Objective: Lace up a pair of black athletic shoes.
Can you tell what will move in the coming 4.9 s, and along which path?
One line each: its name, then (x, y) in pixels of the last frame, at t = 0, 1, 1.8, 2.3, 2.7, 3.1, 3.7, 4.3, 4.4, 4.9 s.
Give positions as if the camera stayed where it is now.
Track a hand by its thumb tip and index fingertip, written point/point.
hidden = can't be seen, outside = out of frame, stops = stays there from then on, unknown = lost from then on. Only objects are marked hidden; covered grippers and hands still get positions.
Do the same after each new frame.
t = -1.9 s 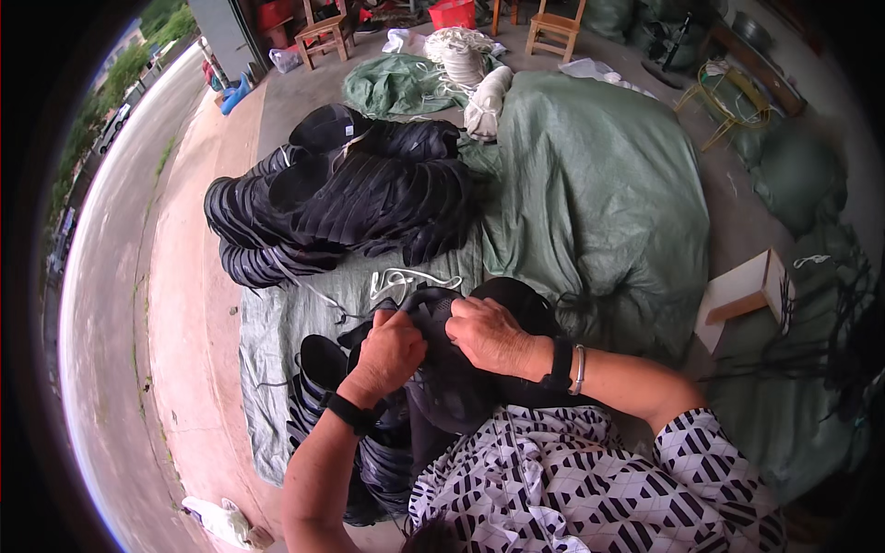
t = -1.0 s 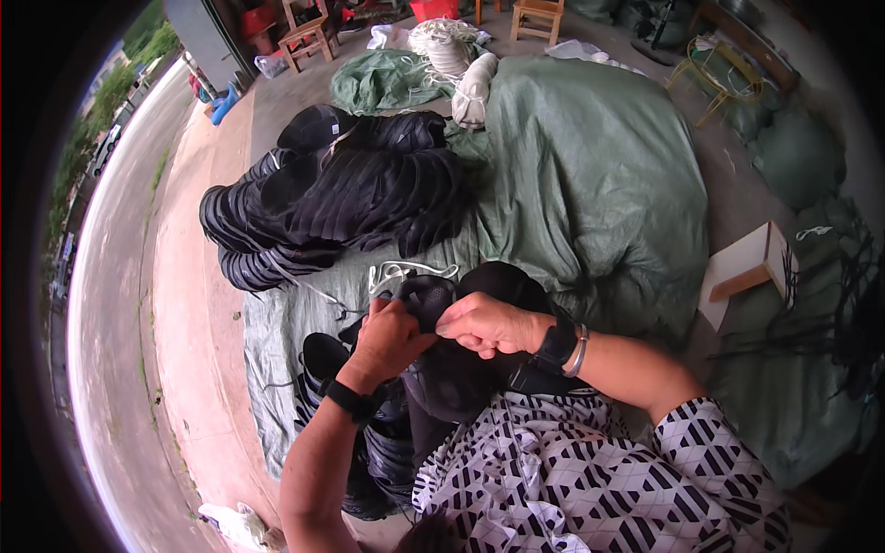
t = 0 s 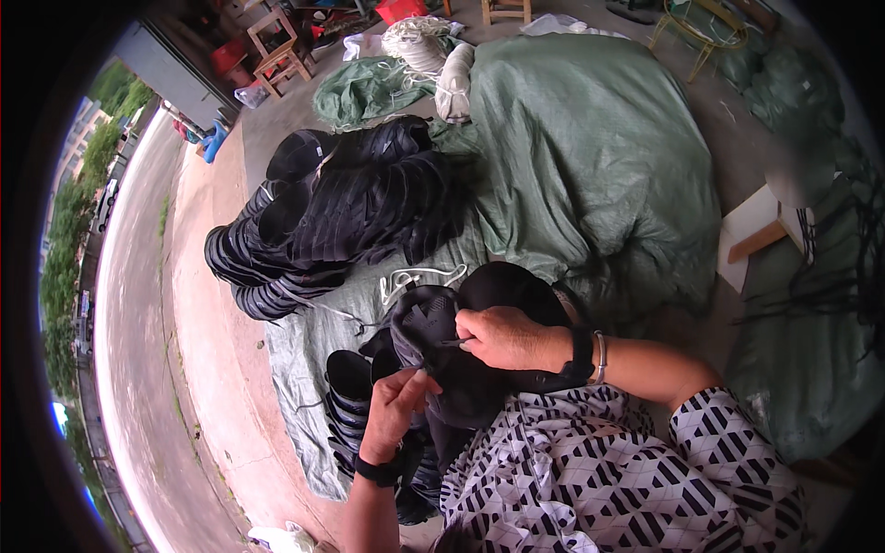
left hand: (413, 373)/(422, 394) (251, 456)/(259, 440) (408, 359)/(404, 355) (417, 399)/(413, 388) (403, 338)/(399, 347) (422, 367)/(401, 354) (407, 369)/(406, 369) (314, 370)/(313, 363) (314, 378)/(312, 369) (382, 399)/(385, 393)
right hand: (467, 346)/(474, 339) (665, 188)/(667, 208) (468, 335)/(471, 324) (470, 334)/(474, 327) (469, 339)/(475, 332) (528, 247)/(521, 247) (466, 360)/(470, 348) (473, 331)/(467, 329) (480, 298)/(472, 292) (562, 286)/(564, 290)

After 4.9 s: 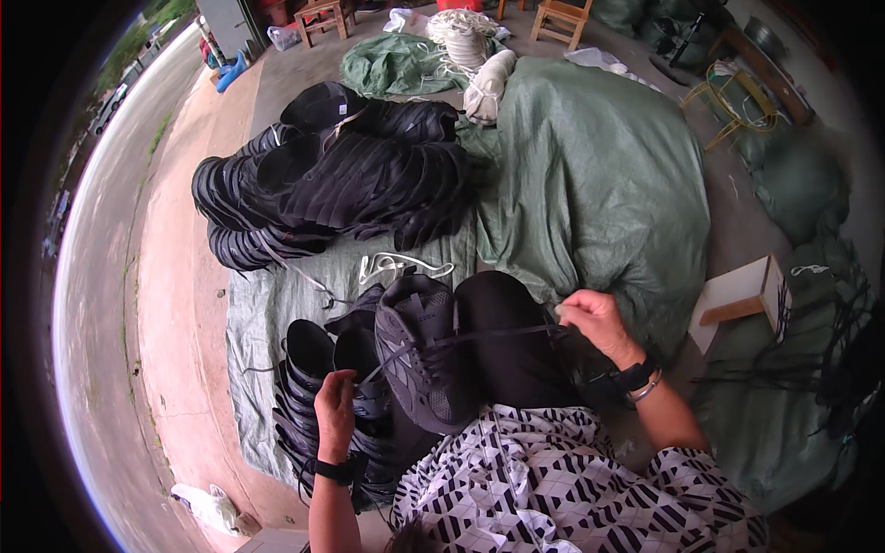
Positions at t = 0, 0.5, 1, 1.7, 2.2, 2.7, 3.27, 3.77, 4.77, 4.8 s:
black shoelace: (427, 346) (427, 347) (427, 348) (425, 352) (427, 348) (425, 344) (429, 341) (458, 316) (433, 340) (433, 339)
left hand: (348, 380)/(352, 375) (374, 347)/(380, 343) (380, 352)/(384, 358) (400, 349)/(400, 361) (403, 351)/(407, 341) (394, 354)/(401, 346) (412, 337)/(415, 325) (445, 346)/(442, 336) (392, 357)/(398, 340) (392, 357)/(399, 340)
right hand: (559, 310)/(560, 313) (528, 301)/(523, 289) (463, 332)/(470, 329) (467, 337)/(466, 332) (465, 334)/(462, 331) (462, 337)/(461, 328) (456, 336)/(460, 330) (461, 270)/(466, 269) (550, 230)/(541, 223) (521, 254)/(515, 246)

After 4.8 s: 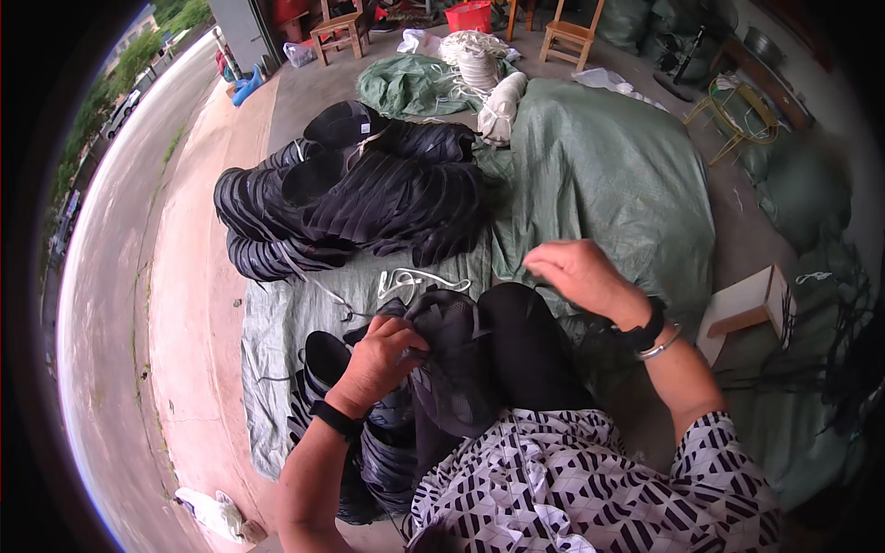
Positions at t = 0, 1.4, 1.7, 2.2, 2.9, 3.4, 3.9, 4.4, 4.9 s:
black athletic shoe upper: (451, 362) (454, 364) (452, 361) (517, 364) (458, 358) (443, 362) stops
black shoelace: (456, 346) (457, 336) (488, 306) (543, 319) (457, 344) (442, 348) stops
left hand: (416, 365)/(423, 348) (442, 364)/(426, 358) (420, 364)/(408, 357) (484, 325)/(490, 322) (212, 370)/(218, 371) (297, 350)/(308, 348) (401, 356)/(402, 353) (411, 358)/(415, 372) (414, 348)/(420, 365)
right hand: (537, 266)/(531, 259) (485, 298)/(488, 323) (699, 135)/(704, 143) (838, 112)/(836, 125) (724, 225)/(715, 235) (484, 321)/(484, 318) (480, 335)/(484, 335) (480, 333)/(485, 334) (489, 332)/(486, 332)

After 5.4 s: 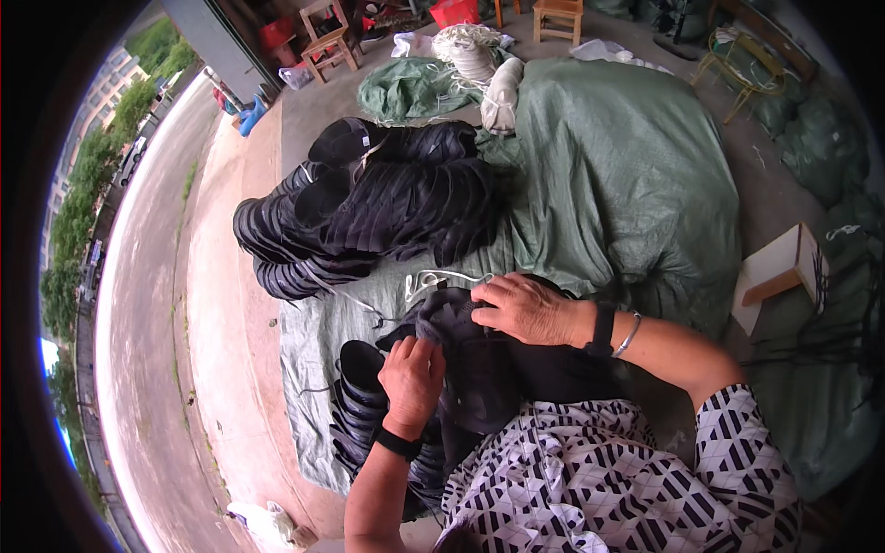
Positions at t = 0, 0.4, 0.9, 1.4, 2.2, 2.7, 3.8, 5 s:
black shoelace: (467, 353) (467, 352) (458, 353) (458, 332) (464, 323) (463, 337) (461, 345) (458, 347)
left hand: (435, 347)/(428, 353) (440, 344)/(434, 351) (429, 360)/(433, 344) (429, 320)/(433, 328) (460, 310)/(470, 317) (373, 348)/(391, 344) (442, 364)/(437, 375) (419, 349)/(427, 366)
right hand: (496, 321)/(491, 317) (498, 327)/(497, 326) (490, 335)/(486, 328) (449, 282)/(447, 287) (452, 271)/(447, 274) (602, 195)/(598, 205) (498, 324)/(502, 324) (479, 326)/(479, 323)

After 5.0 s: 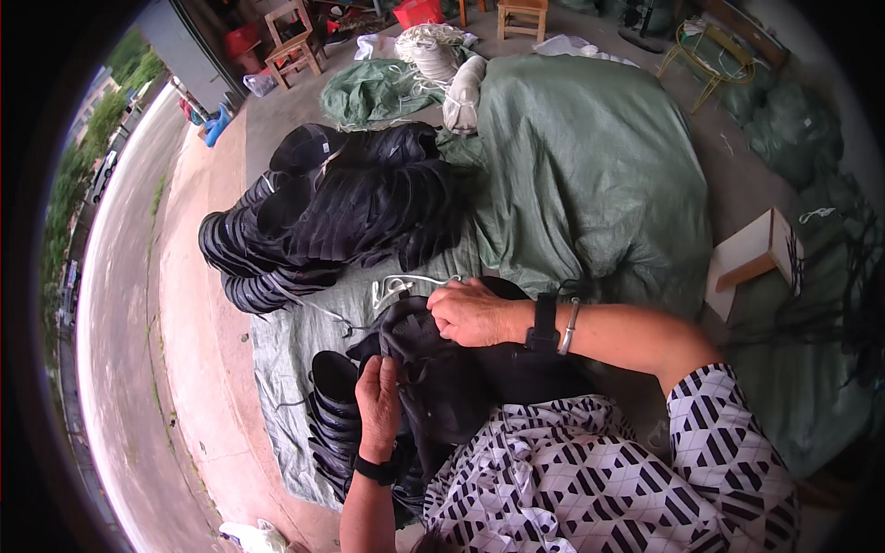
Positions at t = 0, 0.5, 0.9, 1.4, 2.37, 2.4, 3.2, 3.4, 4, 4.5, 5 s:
left hand: (387, 358)/(397, 374) (378, 353)/(392, 357) (382, 358)/(396, 367) (396, 357)/(408, 372) (400, 357)/(411, 369) (399, 357)/(411, 369) (316, 370)/(330, 373) (268, 380)/(282, 378) (411, 357)/(413, 362) (402, 351)/(411, 363) (408, 350)/(401, 361)
right hand: (446, 331)/(446, 327) (476, 346)/(472, 319) (512, 347)/(515, 340) (434, 306)/(455, 300) (437, 275)/(447, 278) (442, 279)/(453, 277) (450, 310)/(451, 308) (449, 311)/(449, 307) (419, 335)/(417, 327) (421, 340)/(413, 335) (422, 342)/(416, 336)

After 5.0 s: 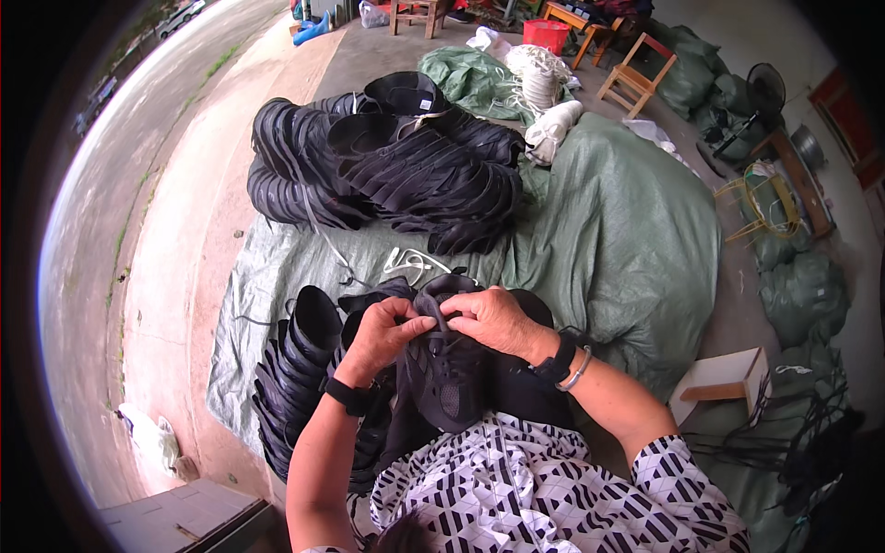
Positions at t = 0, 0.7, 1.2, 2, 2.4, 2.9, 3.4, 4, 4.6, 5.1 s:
black athletic shoe upper: (445, 354) (449, 355) (449, 357) (447, 351) (444, 352) (424, 355) (328, 251) hidden hidden hidden
black shoelace: (447, 344) (450, 337) (448, 341) (449, 330) (447, 332) (429, 330) (315, 246) hidden hidden hidden
left hand: (432, 324)/(417, 331) (415, 312)/(416, 340) (433, 311)/(426, 336) (401, 317)/(408, 330) (397, 328)/(403, 346) (385, 279)/(388, 282) (277, 271)/(297, 258) (435, 300)/(444, 295) (540, 278)/(548, 277) (587, 252)/(591, 252)
right hand: (452, 323)/(446, 314) (478, 312)/(475, 305) (443, 322)/(437, 311) (527, 299)/(530, 292) (493, 332)/(487, 314) (485, 354)/(467, 322) (537, 334)/(529, 315) (644, 424)/(640, 422) (782, 515)/(794, 526) (799, 476)/(795, 486)

